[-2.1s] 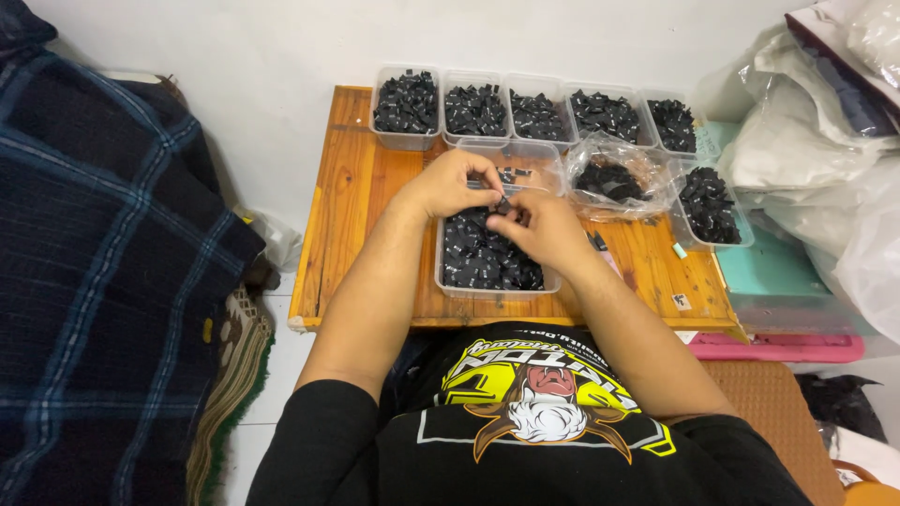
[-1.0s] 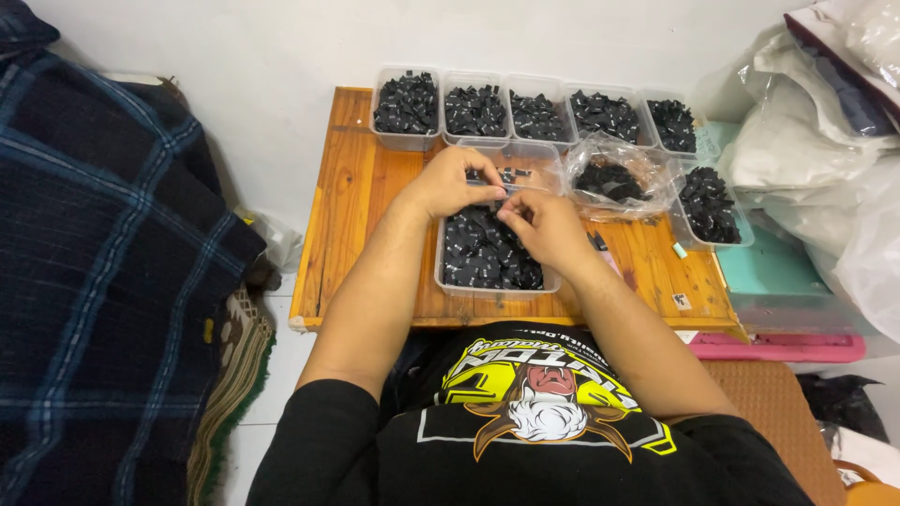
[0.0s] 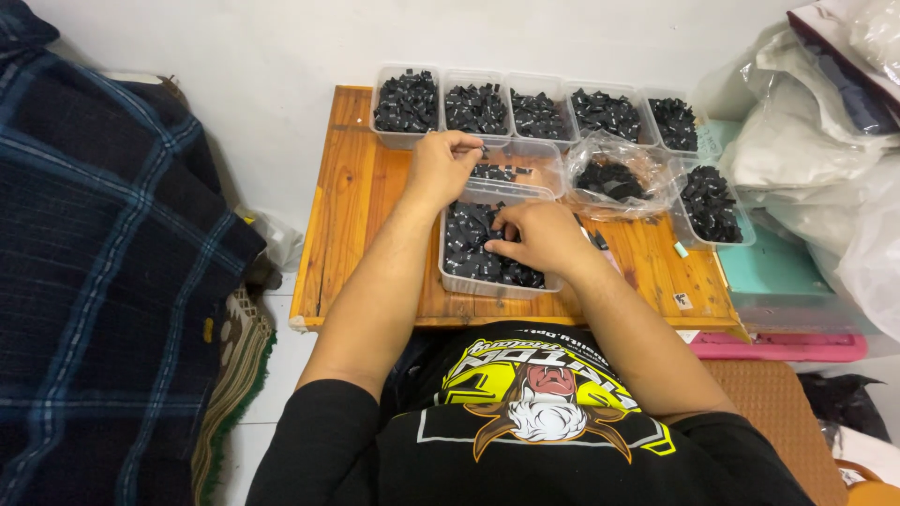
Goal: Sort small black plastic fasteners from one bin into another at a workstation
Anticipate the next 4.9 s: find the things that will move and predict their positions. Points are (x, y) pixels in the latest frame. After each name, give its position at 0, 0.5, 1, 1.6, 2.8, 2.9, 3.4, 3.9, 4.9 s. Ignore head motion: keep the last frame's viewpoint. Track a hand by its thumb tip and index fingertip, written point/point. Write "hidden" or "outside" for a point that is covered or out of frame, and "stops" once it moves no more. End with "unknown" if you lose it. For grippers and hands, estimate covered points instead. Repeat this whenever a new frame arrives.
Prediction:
small black fastener: hidden hidden (509, 202) (501, 198) (504, 186) (504, 187) (503, 188) (502, 184) (510, 201)
left hand: (479, 157)/(484, 147) (499, 180)/(500, 161) (508, 216)/(508, 192) (502, 193)/(510, 184) (501, 186)/(510, 180) (501, 187)/(510, 180) (504, 190)/(506, 181) (504, 186)/(509, 178) (507, 208)/(506, 190)
right hand: (490, 247)/(497, 231) (498, 246)/(500, 239) (501, 212)/(505, 209) (503, 217)/(504, 211) (497, 236)/(503, 231) (498, 234)/(502, 228) (497, 235)/(498, 228) (508, 222)/(508, 210) (510, 211)/(517, 204)

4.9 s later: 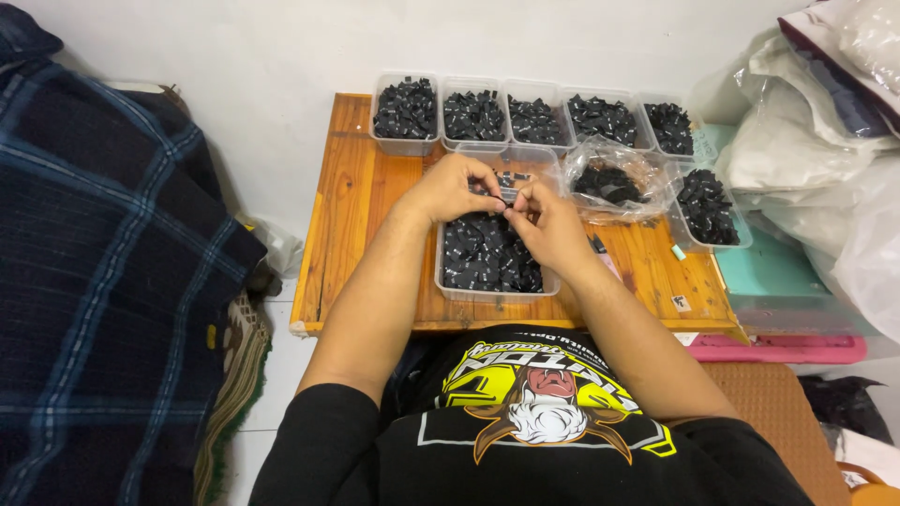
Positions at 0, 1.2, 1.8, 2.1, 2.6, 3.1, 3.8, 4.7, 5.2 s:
small black fastener: (508, 205) (505, 197) (487, 167) (489, 168) (477, 164) (477, 163) (479, 166) (480, 165) hidden
left hand: (505, 212)/(503, 194) (504, 205)/(504, 193) (487, 169)/(487, 166) (487, 168)/(490, 162) (477, 167)/(479, 164) (477, 167)/(478, 162) (478, 169)/(480, 166) (477, 169)/(480, 164) (484, 174)/(489, 168)
right hand: (508, 216)/(514, 209) (506, 213)/(511, 205) (494, 255)/(496, 237) stops

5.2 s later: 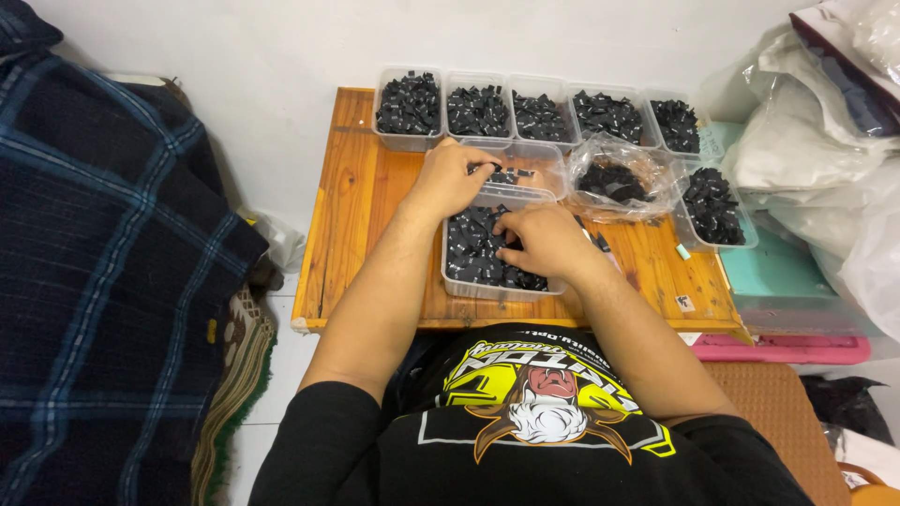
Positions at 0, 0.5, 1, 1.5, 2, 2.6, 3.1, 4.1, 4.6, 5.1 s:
small black fastener: hidden hidden (507, 205) (510, 210) (513, 206) (504, 206) (506, 180) (494, 164) hidden hidden
left hand: (489, 170)/(495, 164) (493, 175)/(504, 151) (506, 206)/(512, 194) (503, 223)/(511, 206) (510, 218)/(512, 204) (505, 210)/(510, 198) (505, 183)/(512, 172) (490, 161)/(494, 164) (510, 178)/(515, 172) (514, 208)/(516, 194)
right hand: (499, 254)/(502, 237) (505, 252)/(502, 237) (511, 223)/(509, 213) (517, 207)/(518, 191) (515, 210)/(517, 192) (512, 217)/(524, 198) (503, 237)/(502, 229) (513, 242)/(507, 240) (512, 224)/(501, 218) (521, 209)/(527, 195)

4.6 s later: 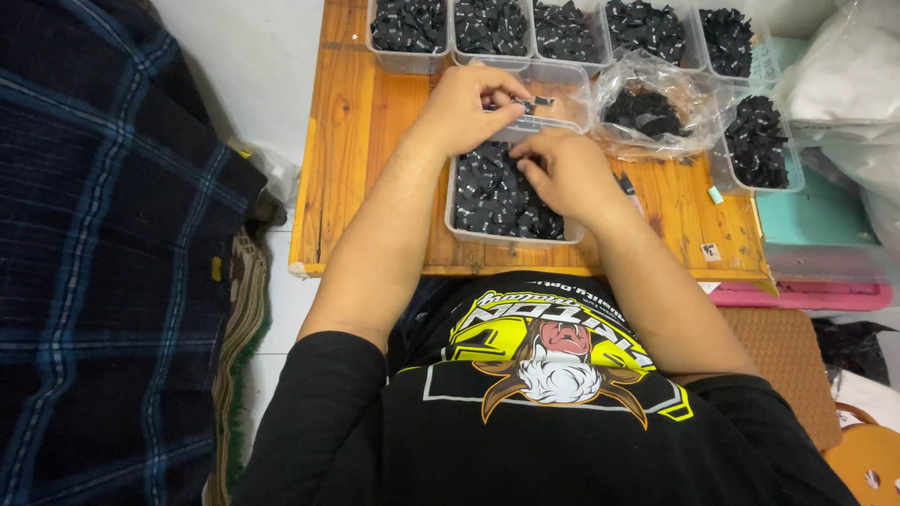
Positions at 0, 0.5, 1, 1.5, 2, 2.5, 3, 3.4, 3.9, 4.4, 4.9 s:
small black fastener: hidden (529, 140) (528, 139) (517, 91) hidden hidden hidden hidden hidden hidden hidden
small black fastener: hidden hidden hidden hidden hidden (532, 131) (525, 100) hidden hidden hidden hidden
left hand: (524, 108)/(531, 101) (527, 146)/(531, 129) (527, 143)/(534, 131) (512, 90)/(518, 87) (507, 95)/(520, 95) (534, 145)/(536, 123) (519, 106)/(526, 96) (522, 112)/(529, 103) (517, 120)/(526, 118) (530, 142)/(528, 127) (523, 144)/(525, 130)
right hand: (523, 164)/(512, 156) (535, 146)/(543, 130) (530, 150)/(541, 130) (515, 184)/(518, 168) (528, 183)/(523, 182) (531, 138)/(536, 133) (514, 189)/(519, 173) (518, 194)/(522, 175) (519, 165)/(521, 156) (535, 141)/(533, 131) (528, 155)/(528, 122)

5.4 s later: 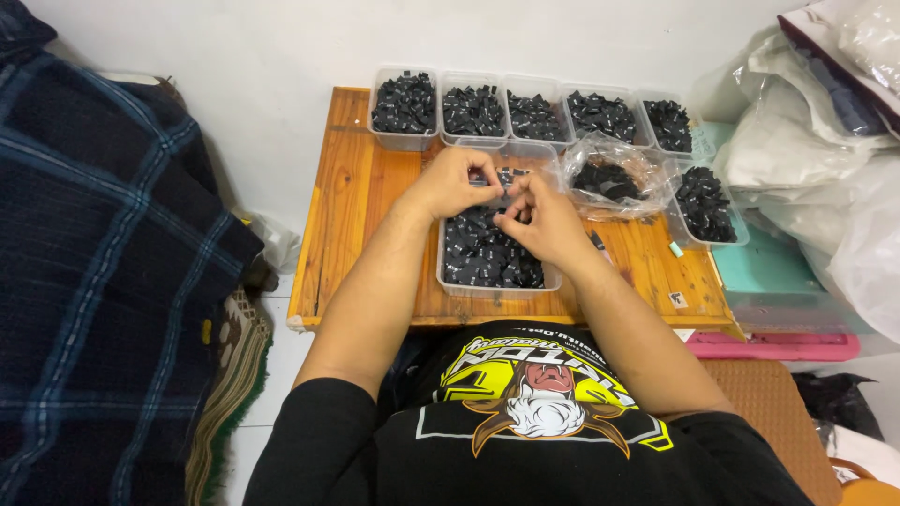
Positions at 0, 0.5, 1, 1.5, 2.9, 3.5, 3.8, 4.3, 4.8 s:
small black fastener: (503, 191) (489, 163) hidden hidden hidden hidden hidden hidden hidden
small black fastener: hidden hidden hidden (506, 199) (505, 196) (504, 179) (485, 159) hidden hidden
left hand: (503, 197)/(500, 187) (485, 170)/(490, 162) (500, 186)/(502, 177) (506, 208)/(506, 190) (503, 212)/(508, 192) (498, 187)/(501, 178) (484, 166)/(483, 160) (494, 177)/(500, 146) (504, 209)/(507, 192)
right hand: (498, 223)/(508, 196) (495, 250)/(499, 229) (500, 230)/(498, 218) (508, 204)/(508, 194) (509, 198)/(511, 197) (499, 222)/(503, 208) (497, 248)/(499, 229) (499, 235)/(501, 226) (508, 199)/(506, 200)

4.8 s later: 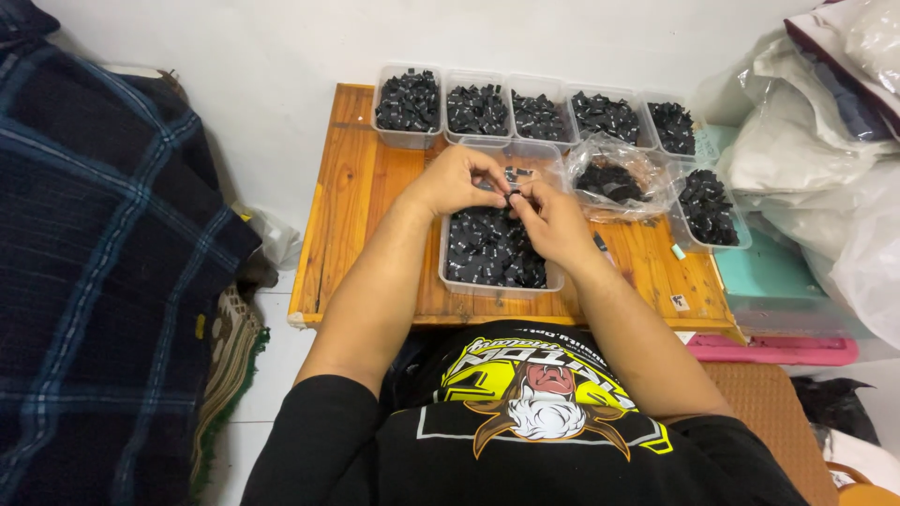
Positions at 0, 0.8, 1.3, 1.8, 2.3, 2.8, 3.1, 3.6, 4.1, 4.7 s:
small black fastener: (509, 198) (512, 195) (509, 200) (510, 186) (494, 164) hidden hidden hidden hidden hidden
left hand: (508, 208)/(512, 191) (508, 204)/(511, 191) (505, 205)/(510, 196) (509, 193)/(507, 183) (492, 170)/(485, 162) (508, 209)/(512, 192) (505, 205)/(510, 193) (501, 206)/(508, 202) (507, 219)/(511, 207) (506, 187)/(510, 180)
right hand: (513, 198)/(510, 199) (515, 196)/(515, 194) (507, 210)/(512, 205) (503, 213)/(504, 207) (501, 229)/(497, 217) (512, 207)/(520, 191) (513, 204)/(521, 189) (511, 207)/(528, 200) (506, 214)/(525, 206) (495, 235)/(508, 220)

